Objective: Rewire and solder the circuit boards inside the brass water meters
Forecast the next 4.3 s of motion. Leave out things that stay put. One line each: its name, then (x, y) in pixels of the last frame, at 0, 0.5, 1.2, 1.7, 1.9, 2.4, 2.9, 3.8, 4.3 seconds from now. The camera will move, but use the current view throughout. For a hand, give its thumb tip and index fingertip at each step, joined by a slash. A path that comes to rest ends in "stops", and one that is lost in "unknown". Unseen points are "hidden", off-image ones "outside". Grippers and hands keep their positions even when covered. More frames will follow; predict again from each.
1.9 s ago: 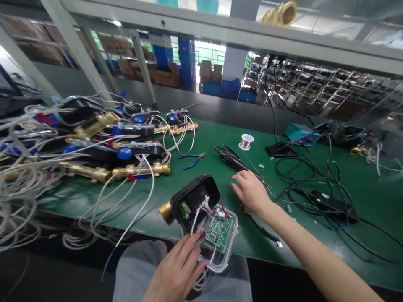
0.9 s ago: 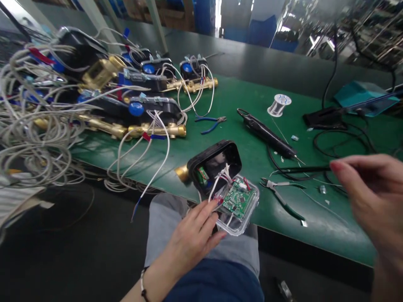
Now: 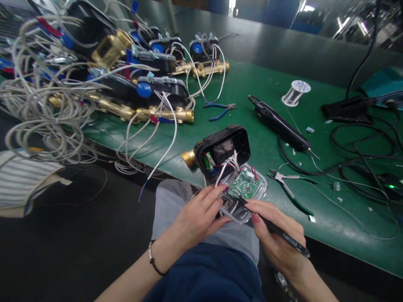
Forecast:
black tweezers: (271, 225) (268, 224) (262, 223) (268, 228) (270, 229) (269, 229) (268, 228) (265, 227) (290, 164)
left hand: (229, 219)/(225, 204) (229, 220)/(226, 202) (231, 220)/(225, 202) (229, 218)/(223, 205) (229, 218)/(223, 205) (229, 217)/(224, 204) (229, 218)/(224, 204) (230, 218)/(223, 205) (211, 203)/(227, 194)
right hand: (255, 219)/(247, 211) (252, 219)/(244, 211) (248, 219)/(241, 211) (253, 223)/(246, 215) (253, 222)/(246, 214) (251, 223)/(245, 213) (249, 223)/(243, 213) (249, 222)/(241, 213) (284, 168)/(276, 159)

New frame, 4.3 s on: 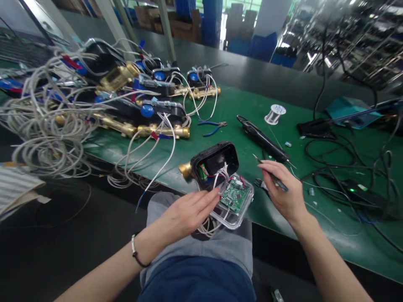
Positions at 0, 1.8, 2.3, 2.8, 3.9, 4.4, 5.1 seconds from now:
clear lid with green circuit board: (234, 200) (240, 194) stops
black tweezers: (271, 174) (249, 152) stops
green-handled cutting pliers: (261, 185) (354, 200) (335, 214) (308, 235) (237, 204) (236, 202) (337, 203)
right hand: (265, 177)/(258, 170) (335, 204)/(315, 194) unknown

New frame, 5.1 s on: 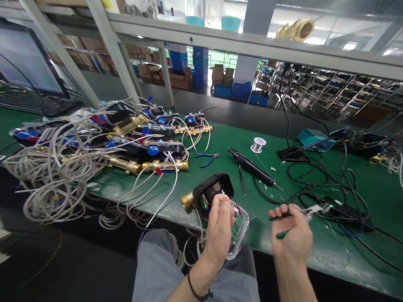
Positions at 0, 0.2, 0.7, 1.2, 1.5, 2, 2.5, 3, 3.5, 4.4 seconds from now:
green-handled cutting pliers: (305, 214) (295, 210) (247, 221) (241, 219) (240, 218) (230, 220) (288, 212) (272, 223) (241, 221) (232, 223)
left hand: (228, 199)/(230, 212) (232, 202)/(233, 212) (234, 210)/(236, 224) (231, 211)/(227, 227) (231, 212)/(226, 227) (226, 204)/(224, 219) (221, 204)/(220, 221) (225, 209)/(228, 224) (226, 210)/(226, 229) (224, 205)/(223, 221)
right hand: (284, 205)/(287, 209) (282, 206)/(283, 208) (241, 225)/(241, 228) (234, 227)/(232, 229) (232, 227)/(233, 234) (222, 226)/(224, 222) (272, 214)/(274, 211) (264, 226)/(262, 222) (233, 231)/(228, 229) (222, 227)/(228, 223)

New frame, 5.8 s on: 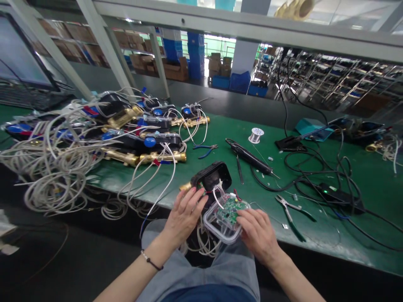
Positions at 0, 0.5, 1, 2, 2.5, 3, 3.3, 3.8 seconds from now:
brass water meter with black housing: (208, 180) (214, 189) (215, 200) (223, 189) (221, 168) (220, 184) (219, 188) (222, 187)
clear lid with green circuit board: (227, 216) (234, 152) (222, 158) (197, 170) (199, 196) (206, 163) (207, 170) (207, 170)
black electric screwdriver: (251, 159) (251, 159) (251, 159) (251, 159) (251, 159) (251, 159) (251, 159) (240, 153)
left hand: (197, 208)/(208, 200) (201, 205)/(199, 196) (200, 207)/(197, 195) (211, 206)/(200, 188) (199, 176)/(193, 176) (199, 173)/(197, 168) (189, 182)/(184, 169) (216, 207)/(206, 175)
right hand: (241, 227)/(237, 219) (240, 137)/(239, 146) unknown

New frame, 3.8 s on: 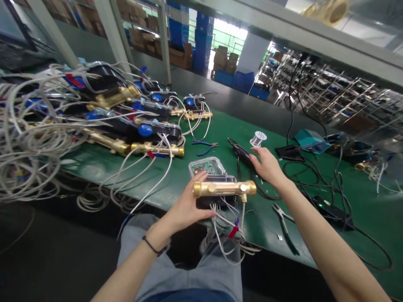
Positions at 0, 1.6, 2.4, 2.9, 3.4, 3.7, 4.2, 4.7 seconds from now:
black electric screwdriver: (244, 157) (257, 210) (251, 212) (249, 212) (239, 215) (232, 215) (251, 215) (256, 214)
left hand: (213, 213)/(207, 176) (219, 206)/(224, 218) (218, 205)/(223, 219) (217, 206)/(225, 220) (217, 206)/(224, 220) (217, 205)/(224, 222) (216, 206)/(218, 204) (211, 211)/(214, 209)
right hand: (247, 158)/(247, 154) (276, 201)/(267, 176) (259, 205)/(263, 189) (258, 211)/(255, 206) (246, 210)/(249, 203) (237, 205)/(238, 203) (254, 207)/(264, 192) (259, 208)/(271, 195)

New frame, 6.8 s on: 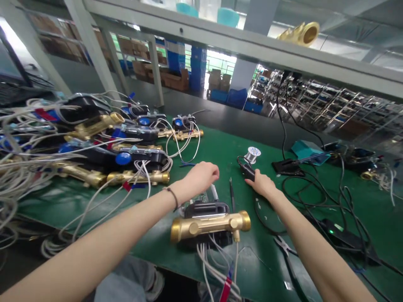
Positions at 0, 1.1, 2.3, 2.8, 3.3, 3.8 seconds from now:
black tweezers: (232, 195) (221, 282) (206, 273) (207, 269) (205, 277) (203, 268)
left hand: (217, 177)/(216, 180) (226, 239)/(204, 229) (227, 234)/(204, 231) (227, 233)/(201, 229) (227, 234)/(203, 234) (226, 237)/(203, 235)

